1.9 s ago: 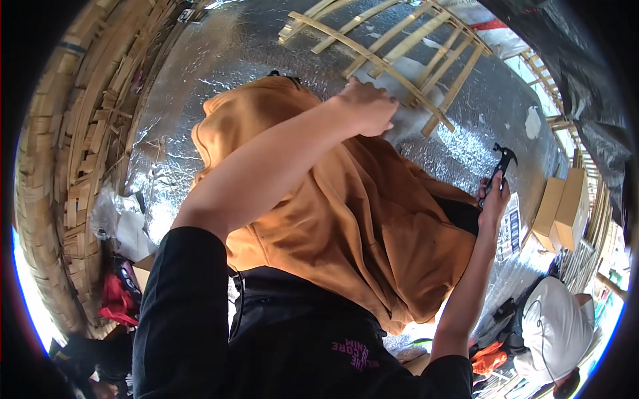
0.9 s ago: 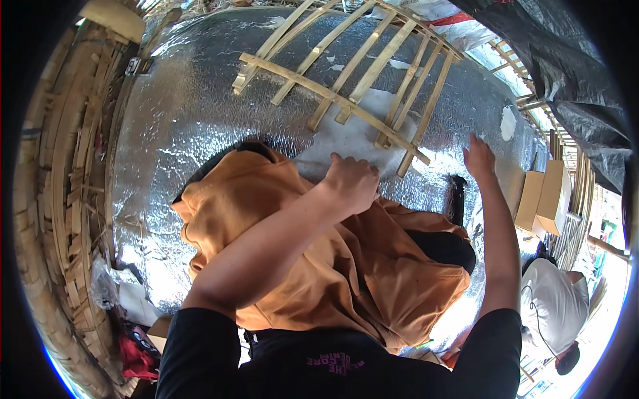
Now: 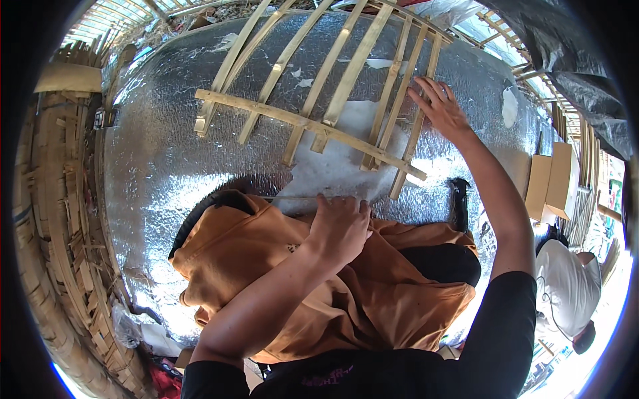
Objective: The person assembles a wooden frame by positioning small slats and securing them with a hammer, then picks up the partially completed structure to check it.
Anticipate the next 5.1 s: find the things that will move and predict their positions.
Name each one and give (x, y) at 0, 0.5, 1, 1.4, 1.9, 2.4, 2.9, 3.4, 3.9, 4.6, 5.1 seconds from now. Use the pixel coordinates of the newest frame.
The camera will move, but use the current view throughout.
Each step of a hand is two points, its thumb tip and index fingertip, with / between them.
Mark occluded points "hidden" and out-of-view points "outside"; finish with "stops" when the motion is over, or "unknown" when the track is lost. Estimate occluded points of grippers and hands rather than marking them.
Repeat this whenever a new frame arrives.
bamboo slat frame: (334, 80) (331, 88) (330, 94) (342, 83) (357, 80) (391, 123) (432, 158) (429, 162) (439, 147) (393, 112) (446, 171)
left hand: (366, 232)/(360, 203) (366, 236)/(358, 209) (359, 232)/(353, 214) (341, 229)/(337, 227) (314, 234)/(315, 212) (319, 246)/(314, 208) (322, 242)/(314, 212) (282, 218)/(241, 181) (240, 197)/(212, 165) (183, 147)/(175, 136) (162, 152)/(171, 134)
right hand: (434, 107)/(413, 87) (453, 36)/(457, 39) (453, 35)/(452, 45) (473, 50)/(468, 52) (525, 50)/(523, 48) (570, 61)/(556, 47) unknown

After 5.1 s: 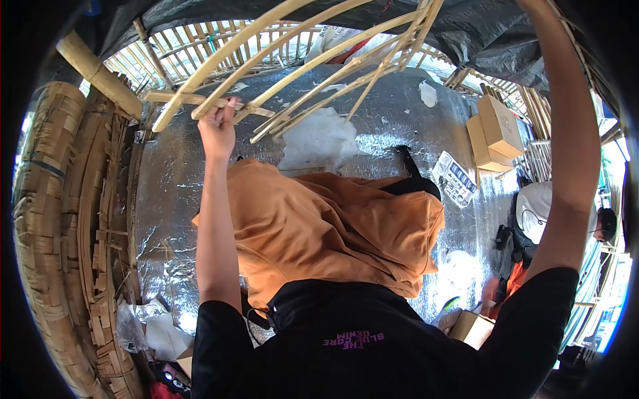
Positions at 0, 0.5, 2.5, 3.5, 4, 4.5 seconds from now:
bamboo slat frame: (315, 65) (315, 71) (379, 56) (335, 98) (318, 113) (313, 123)
left hand: (231, 101)/(233, 99) (218, 81)/(223, 83) (347, 116)/(352, 119) (351, 144)/(362, 150) (370, 144)/(366, 149) (395, 147)/(387, 153)

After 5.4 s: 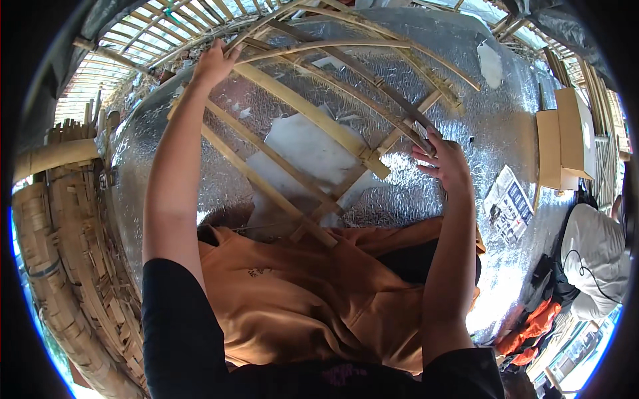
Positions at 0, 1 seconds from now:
left hand: (239, 46)/(222, 47) (223, 34)/(213, 36)
right hand: (429, 129)/(421, 140) (441, 134)/(415, 133)

